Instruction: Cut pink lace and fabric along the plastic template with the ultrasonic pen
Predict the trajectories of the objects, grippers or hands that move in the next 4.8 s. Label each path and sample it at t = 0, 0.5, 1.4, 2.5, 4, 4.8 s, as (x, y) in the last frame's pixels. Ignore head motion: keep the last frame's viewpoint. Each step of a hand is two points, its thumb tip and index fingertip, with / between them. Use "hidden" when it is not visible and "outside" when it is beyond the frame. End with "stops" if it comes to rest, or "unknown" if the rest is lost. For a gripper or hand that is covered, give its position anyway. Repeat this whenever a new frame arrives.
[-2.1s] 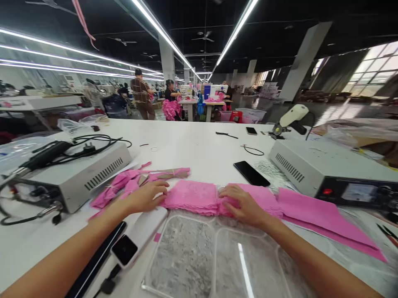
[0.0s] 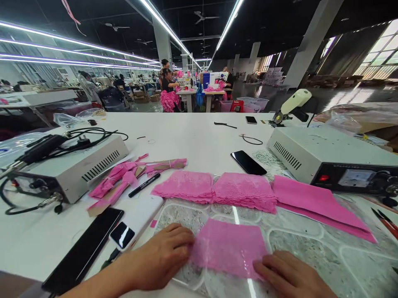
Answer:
pink lace piece: (229, 247) (232, 236) stops
pink lace piece: (244, 187) (241, 184) (242, 185) (252, 175) (324, 265) (324, 265)
plain pink fabric piece: (314, 203) (314, 203) (314, 203) (314, 203) (299, 192) (299, 192)
left hand: (186, 256)/(191, 267) (220, 197)/(220, 192) (223, 193)/(222, 188) (258, 180)/(250, 176) (289, 198)/(287, 190) (288, 194)/(286, 188)
right hand: (274, 275)/(250, 267) (235, 194)/(226, 191) (224, 192)/(224, 198) (267, 158)/(268, 166) (315, 206)/(306, 205) (316, 202)/(311, 208)

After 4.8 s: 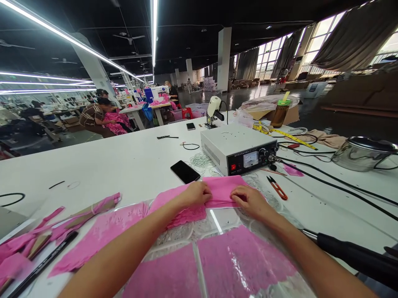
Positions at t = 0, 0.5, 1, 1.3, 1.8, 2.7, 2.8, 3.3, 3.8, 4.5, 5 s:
plain pink fabric piece: hidden hidden (227, 194) (239, 253) (244, 254) (230, 265) (231, 264) (251, 265) (251, 257) stops
plain pink fabric piece: (223, 190) (223, 189) (226, 191) (237, 249) (241, 251) (226, 256) (226, 255) (232, 261) (197, 235) (164, 293) (162, 294)
left hand: (216, 196)/(215, 190) (216, 191)/(215, 185) (210, 213)/(211, 219) (218, 278)/(219, 289) (232, 279)/(233, 292) (279, 251)/(283, 264) (280, 250)/(282, 265) (266, 230)/(267, 238) (164, 235)/(169, 240) outside outside
right hand: (233, 195)/(232, 202) (228, 197)/(227, 196) (250, 205)/(243, 206) (273, 256)/(264, 256) (293, 258)/(279, 248) (296, 252)/(288, 252) (296, 252)/(288, 252) (305, 270)/(295, 261) (218, 266)/(214, 268) outside outside

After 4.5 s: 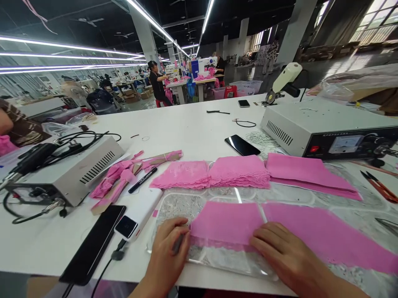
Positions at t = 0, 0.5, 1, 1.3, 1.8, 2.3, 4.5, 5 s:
plain pink fabric piece: (225, 223) (226, 222) (235, 218) stops
black ultrasonic pen: (389, 224) (389, 224) (389, 224) hidden hidden hidden hidden outside
left hand: (185, 232)/(191, 234) (182, 236)/(187, 234) (285, 224)/(298, 225) (302, 241)/(331, 232) (322, 240)/(350, 236) (324, 247)/(367, 243) (288, 243)/(292, 239) (287, 255)/(292, 240)
right hand: (264, 244)/(249, 247) (273, 240)/(257, 241) outside outside outside unknown

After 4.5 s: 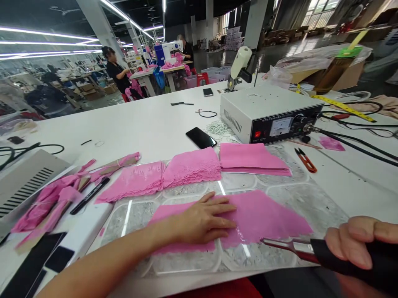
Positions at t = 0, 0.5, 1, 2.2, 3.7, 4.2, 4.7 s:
black ultrasonic pen: hidden (334, 255) (335, 257) (303, 253) (293, 260) (291, 259) (283, 257)
left hand: (228, 236)/(234, 229) (227, 247)/(233, 231) (224, 231)/(228, 226) (231, 236)/(231, 216) (191, 268)/(204, 240) (191, 269)/(206, 241) (192, 270)/(206, 244)

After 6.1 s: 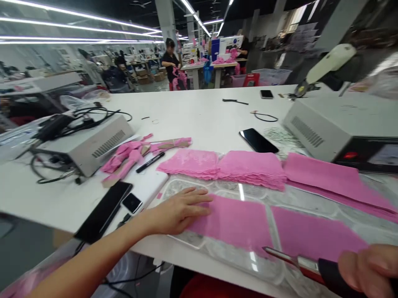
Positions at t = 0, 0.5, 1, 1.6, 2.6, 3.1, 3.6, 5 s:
black ultrasonic pen: hidden hidden (327, 245) outside outside outside outside hidden
left hand: (192, 215)/(212, 216) (195, 220)/(203, 216) (210, 215)/(218, 211) (239, 237)/(256, 224) (241, 238)/(255, 224) (240, 236)/(254, 223) (242, 233)/(256, 224) (190, 214)/(197, 203)

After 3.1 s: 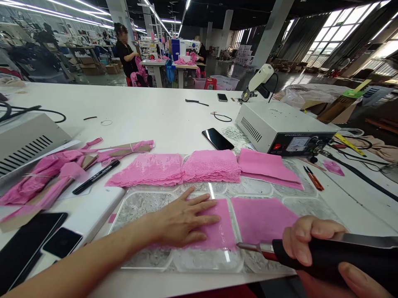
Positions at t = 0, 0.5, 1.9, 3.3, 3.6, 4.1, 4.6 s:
black ultrasonic pen: (335, 257) (331, 258) hidden (177, 247) (174, 247) (182, 238) (176, 233)
left hand: (209, 240)/(220, 222) (210, 237)/(222, 223) (155, 233)/(163, 216) (154, 244)/(164, 223) (154, 244)/(163, 225) (137, 238)/(151, 231) (125, 258)/(148, 245)

